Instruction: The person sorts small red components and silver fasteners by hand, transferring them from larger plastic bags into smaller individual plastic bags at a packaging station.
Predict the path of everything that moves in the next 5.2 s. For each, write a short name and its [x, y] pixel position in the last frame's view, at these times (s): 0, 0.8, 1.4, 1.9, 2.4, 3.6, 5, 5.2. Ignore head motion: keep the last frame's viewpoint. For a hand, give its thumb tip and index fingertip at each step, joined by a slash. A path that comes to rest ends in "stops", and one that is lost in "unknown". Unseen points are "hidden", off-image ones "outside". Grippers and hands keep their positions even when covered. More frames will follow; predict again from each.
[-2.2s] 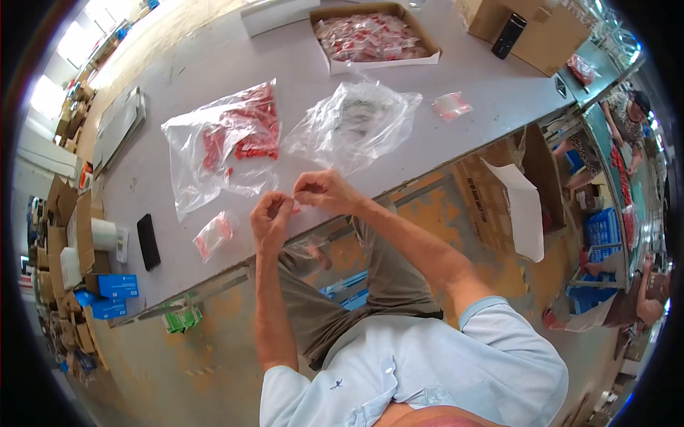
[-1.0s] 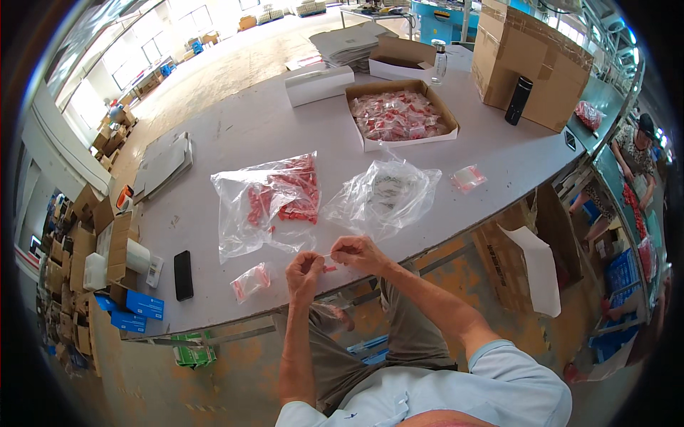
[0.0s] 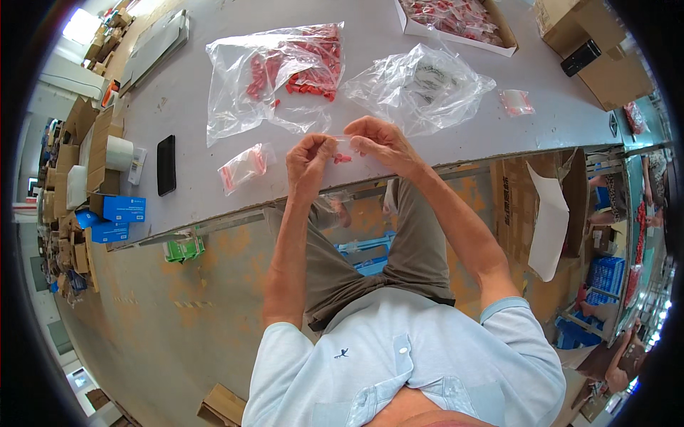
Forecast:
small clear zip bag: hidden hidden hidden hidden hidden hidden [308, 150] [324, 139]
left hand: [331, 141]/[333, 141] [342, 143]/[343, 142] [343, 147]/[343, 144] [337, 142]/[336, 139] [335, 147]/[336, 148] [244, 181]/[240, 177] [314, 152]/[304, 140] [327, 149]/[325, 145]
right hand: [353, 136]/[350, 139] [351, 138]/[349, 137] [350, 141]/[349, 138] [356, 138]/[355, 139] [349, 147]/[347, 144] [291, 150]/[285, 149] [347, 150]/[350, 148] [360, 149]/[363, 147]

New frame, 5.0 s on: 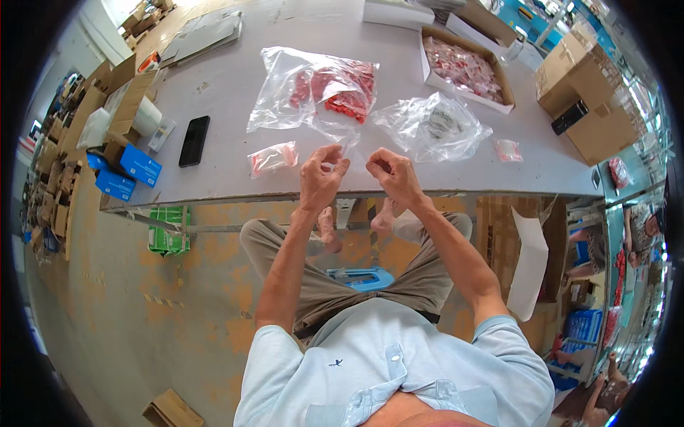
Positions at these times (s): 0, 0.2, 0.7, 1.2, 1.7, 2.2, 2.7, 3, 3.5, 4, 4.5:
small clear zip bag: [338, 156] [351, 152] [374, 157] [381, 171] [383, 178] [387, 174] [393, 179] [391, 177] [388, 179] [396, 177] [385, 166]
left hand: [343, 158]/[336, 147] [352, 160]/[351, 157] [370, 165]/[363, 166] [379, 176]/[373, 179] [380, 173]/[376, 173] [382, 173]/[379, 175] [387, 180]/[386, 178] [388, 182]/[386, 182] [376, 169]/[374, 171] [387, 187]/[395, 179] [378, 170]/[379, 165]
right hand: [370, 163]/[372, 162] [381, 164]/[382, 164] [406, 217]/[406, 215] [385, 168]/[383, 167] [389, 173]/[387, 175] [394, 176]/[393, 176] [401, 181]/[398, 181] [399, 179]/[397, 184] [401, 181]/[402, 185] [402, 177]/[401, 182] [434, 134]/[432, 133]

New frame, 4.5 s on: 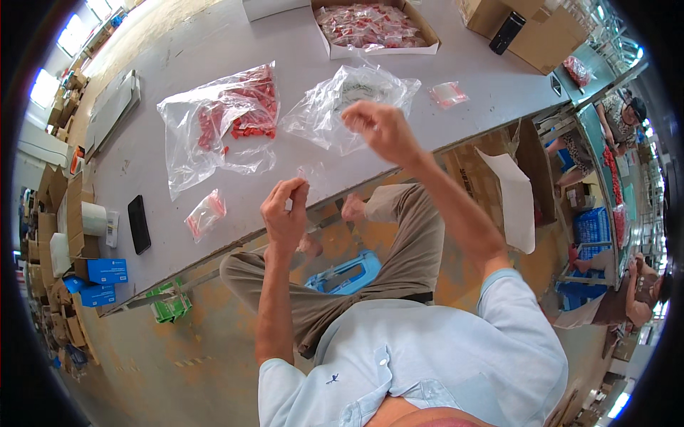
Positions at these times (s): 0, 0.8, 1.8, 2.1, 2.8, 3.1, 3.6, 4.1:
small clear zip bag: [311, 178] [313, 172] [299, 169] hidden hidden hidden hidden hidden
left hand: [306, 185]/[305, 180] [307, 176]/[304, 174] [296, 181]/[295, 177] [373, 152]/[378, 149] [330, 140]/[330, 140] [326, 128]/[326, 126] [334, 130]/[332, 127] [323, 125]/[323, 122]
right hand: [349, 123]/[348, 121] [377, 112]/[372, 108] [360, 159]/[346, 133] [377, 106]/[372, 102] [365, 105]/[356, 98] [337, 89]/[326, 84] [345, 99]/[341, 97] [350, 134]/[339, 93]

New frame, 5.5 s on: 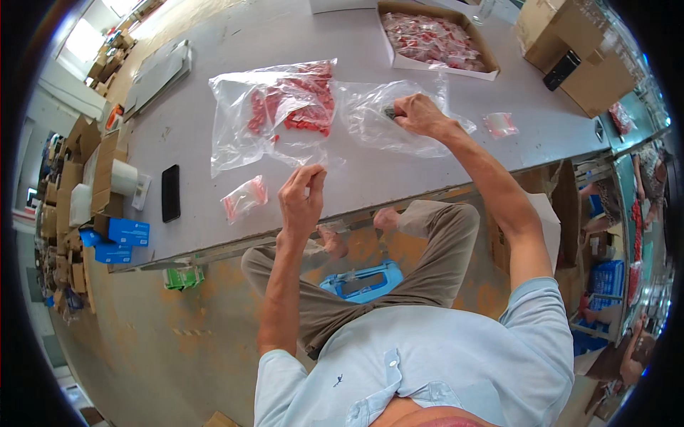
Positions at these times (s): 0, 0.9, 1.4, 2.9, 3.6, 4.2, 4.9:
small clear zip bag: [329, 165] [341, 169] [344, 175] [343, 173] [344, 172] [346, 170] [347, 182]
left hand: [323, 172]/[321, 167] [333, 175]/[332, 169] [334, 176]/[335, 168] [335, 178]/[335, 173] [339, 181]/[340, 174] [336, 177]/[337, 170] [334, 184]/[334, 179]
right hand: [398, 118]/[399, 113] [394, 111]/[391, 111] [341, 165]/[336, 160] [405, 115]/[399, 111] [366, 146]/[365, 143] [354, 150]/[354, 142] [350, 152]/[349, 154]

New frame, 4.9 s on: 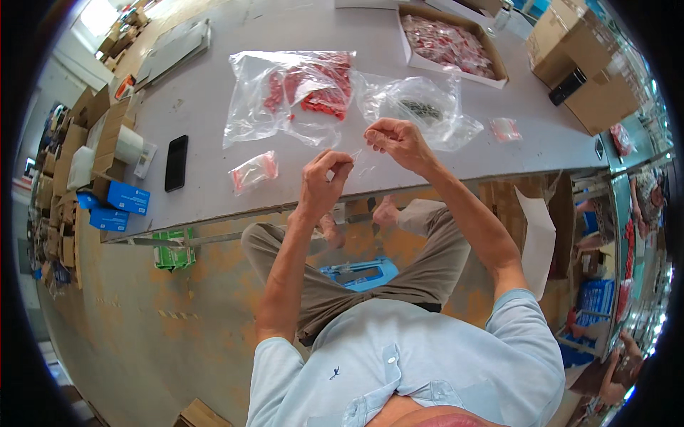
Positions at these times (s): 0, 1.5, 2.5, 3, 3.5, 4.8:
small clear zip bag: [360, 163] [344, 156] [341, 156] [336, 156] [341, 155] [336, 151]
left hand: [347, 164]/[348, 159] [335, 158]/[334, 152] stops
right hand: [367, 134]/[364, 137] [340, 138]/[338, 133] [313, 116]/[313, 108] [308, 113]/[305, 111] [314, 115]/[306, 110] [341, 136]/[340, 130]

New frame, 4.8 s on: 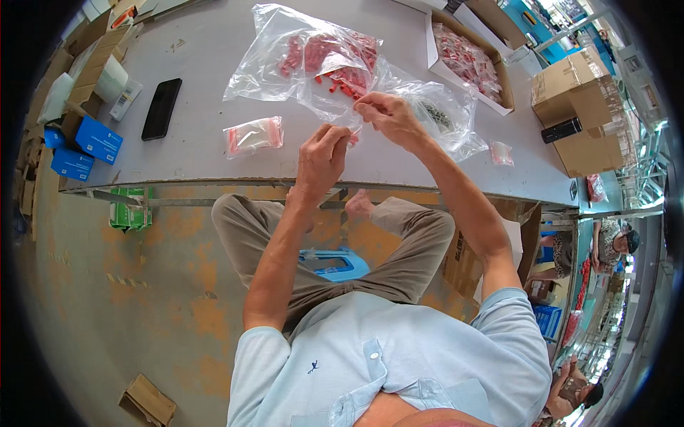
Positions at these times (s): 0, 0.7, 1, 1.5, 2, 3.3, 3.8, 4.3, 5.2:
small clear zip bag: [352, 133] [345, 143] [349, 144] [343, 150] [340, 153] [341, 146] [346, 150] [340, 144] [343, 157]
left hand: [346, 137]/[347, 132] [341, 133]/[340, 131] [345, 136]/[345, 133] [339, 137]/[340, 136] [337, 140]/[337, 138] [331, 131]/[330, 133] [338, 133]/[338, 135] [331, 128]/[332, 129] [334, 137]/[334, 139]
right hand: [358, 120]/[356, 114] [355, 132]/[350, 134] [356, 130]/[352, 132] [352, 138]/[348, 137] [347, 140]/[344, 139] [352, 134]/[348, 136] [350, 137]/[347, 138] [353, 134]/[349, 135] [351, 150]/[350, 149]

